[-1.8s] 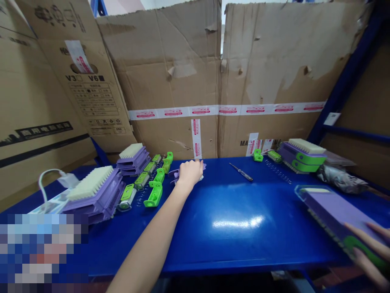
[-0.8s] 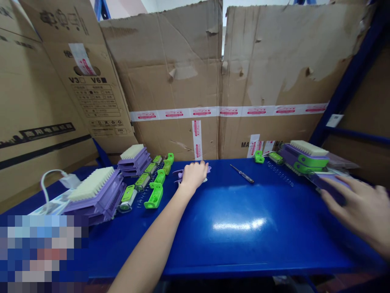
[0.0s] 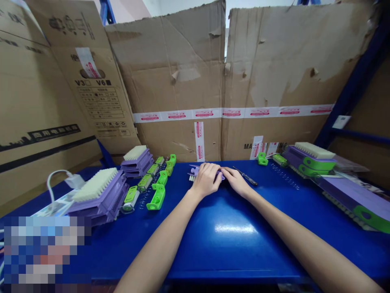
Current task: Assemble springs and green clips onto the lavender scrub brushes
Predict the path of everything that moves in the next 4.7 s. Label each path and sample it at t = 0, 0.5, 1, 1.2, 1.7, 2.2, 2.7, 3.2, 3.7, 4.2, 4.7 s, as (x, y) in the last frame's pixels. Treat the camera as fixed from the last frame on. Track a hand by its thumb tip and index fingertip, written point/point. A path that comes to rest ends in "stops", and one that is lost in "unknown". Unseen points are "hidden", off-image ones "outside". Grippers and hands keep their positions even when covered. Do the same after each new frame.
green U-shaped end cap: (263, 159) (263, 159) (263, 159) (263, 159) (263, 159) (263, 159) (263, 159) (263, 159) (263, 159) (256, 151) (232, 170)
left hand: (220, 173)/(221, 170) (221, 172)/(216, 171) (207, 167)/(209, 167) (219, 174)/(211, 168) (216, 174)/(210, 165) (216, 173)/(210, 165) (215, 174)/(210, 165) (215, 174)/(209, 165) (214, 173)/(209, 165) (212, 173)/(208, 165) (222, 176)/(220, 163)
right hand: (221, 169)/(215, 171) (236, 161)/(229, 162) (264, 162)/(265, 159) (270, 167)/(272, 166) (274, 165)/(274, 162) (277, 162)/(276, 158) (272, 161)/(273, 156) (271, 161)/(273, 158) (268, 158)/(269, 156) (258, 155)/(258, 153) (239, 165)/(234, 162)

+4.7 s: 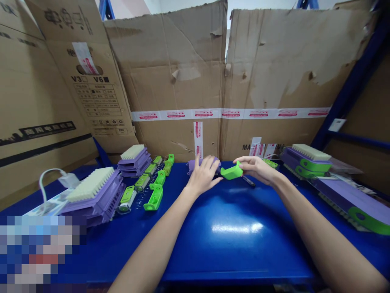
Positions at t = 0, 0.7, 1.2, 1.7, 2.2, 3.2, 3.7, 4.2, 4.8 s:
lavender scrub brush body: (204, 167) (204, 167) (205, 172) (205, 172) (206, 173) (208, 176) (208, 171) (215, 170) (209, 168)
green U-shaped end cap: (232, 171) (228, 168) (222, 175) (223, 174) (224, 174) (220, 177) (218, 179) (214, 177) (209, 175)
left hand: (221, 177)/(219, 163) (219, 176)/(215, 164) (217, 185)/(210, 165) (218, 185)/(213, 162) (216, 182)/(217, 166) (221, 185)/(223, 164) (219, 181)/(212, 163) (216, 168)/(211, 166) (220, 175)/(210, 166)
right hand: (238, 166)/(233, 163) (223, 167)/(223, 164) (221, 168)/(221, 170) (221, 169)/(221, 166) (223, 171)/(222, 165) (225, 167)/(219, 166) (228, 166)/(224, 163) (243, 159)/(239, 158) (233, 166)/(229, 162)

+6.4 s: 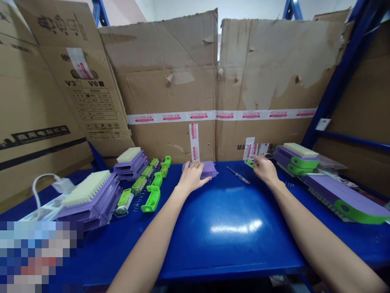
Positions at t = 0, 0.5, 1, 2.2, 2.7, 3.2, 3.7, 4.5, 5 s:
small flat green clip: (250, 163) (251, 172) stops
left hand: (211, 177)/(204, 167) (210, 177)/(205, 167) (211, 177)/(205, 167) (211, 180)/(204, 162) (210, 182)/(205, 160) (210, 181)/(206, 165) (210, 178)/(205, 166) (204, 175)/(206, 163) (204, 174)/(207, 161)
right hand: (255, 163)/(250, 157) (261, 163)/(261, 159) unknown

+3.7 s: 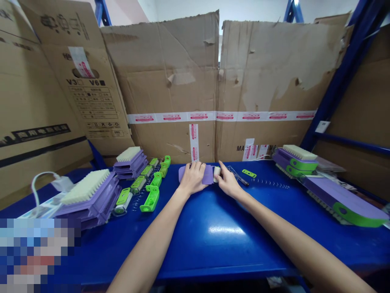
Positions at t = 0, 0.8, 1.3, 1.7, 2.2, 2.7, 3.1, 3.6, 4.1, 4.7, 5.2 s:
lavender scrub brush body: (196, 175) (196, 170) (196, 169) (189, 167) (190, 167) (195, 172) stops
small flat green clip: (249, 173) (249, 173) (249, 173) (249, 173) (249, 173) (249, 173) (249, 173) (249, 173) (249, 173) (246, 168) (242, 169)
cream white block: (216, 174) (215, 173) (216, 170) (207, 165) (208, 166) (214, 173) (215, 177) (216, 174) (216, 172) (210, 165) (212, 167)
clear plastic cover: hidden hidden hidden (231, 173) (220, 173) (215, 175) (217, 178) (217, 174) (218, 172) (212, 165) (214, 168)
left hand: (209, 179)/(205, 166) (203, 175)/(205, 164) (203, 174)/(206, 162) (198, 170)/(198, 157) (200, 171)/(199, 157) (205, 177)/(210, 163) (208, 179)/(210, 165) (209, 178)/(210, 165) (212, 183)/(209, 166) (201, 171)/(199, 163) (206, 175)/(199, 166)
right hand: (215, 175)/(217, 160) (218, 166)/(211, 168) (222, 159)/(217, 160) (239, 158)/(237, 157) (223, 176)/(223, 160) (217, 169)/(221, 157) (217, 170)/(220, 158) (217, 173)/(218, 159) (229, 166)/(228, 160) (248, 169)/(245, 163) (245, 170)/(242, 163)

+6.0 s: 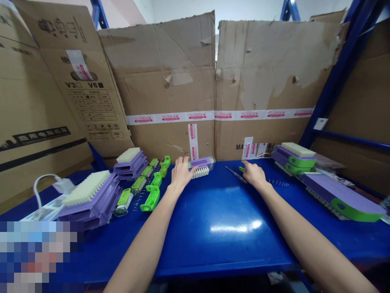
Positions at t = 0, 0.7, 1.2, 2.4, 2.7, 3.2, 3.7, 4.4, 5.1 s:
lavender scrub brush body: (196, 167) (200, 165) (202, 164) stops
small flat green clip: (243, 169) (242, 173) (241, 171) (211, 184) (215, 183) (213, 184) (213, 184) (213, 184) (213, 180)
long metal coil spring: (276, 182) (276, 182) (276, 182) (241, 179) (236, 179) (226, 162) (230, 162) (231, 164) (229, 165)
left hand: (196, 165)/(189, 159) (197, 171)/(197, 163) (198, 171)/(197, 166) (202, 185)/(212, 178) (210, 182)/(218, 174) (212, 170)/(212, 162) (215, 170)/(215, 164) (217, 173)/(214, 168) (210, 180)/(213, 177)
right hand: (246, 170)/(242, 162) (265, 175)/(259, 169) (245, 174)/(240, 167) unknown

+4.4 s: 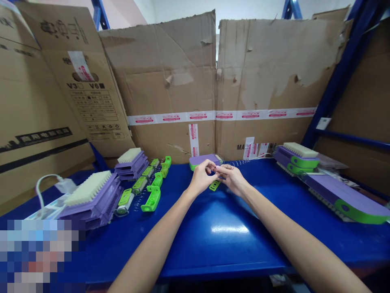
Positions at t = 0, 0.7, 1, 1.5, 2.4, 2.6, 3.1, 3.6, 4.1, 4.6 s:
small flat green clip: (214, 186) (214, 180) (212, 178) (214, 168) (215, 169) (212, 169) (214, 169) (211, 167) stops
left hand: (218, 174)/(215, 169) (211, 180)/(214, 177) (212, 179)/(211, 166) (219, 170)/(213, 160) (218, 168)/(215, 161) (216, 166)/(211, 159) (218, 165)/(218, 162) (220, 169)/(216, 161) (221, 170)/(216, 158) (221, 174)/(218, 158)

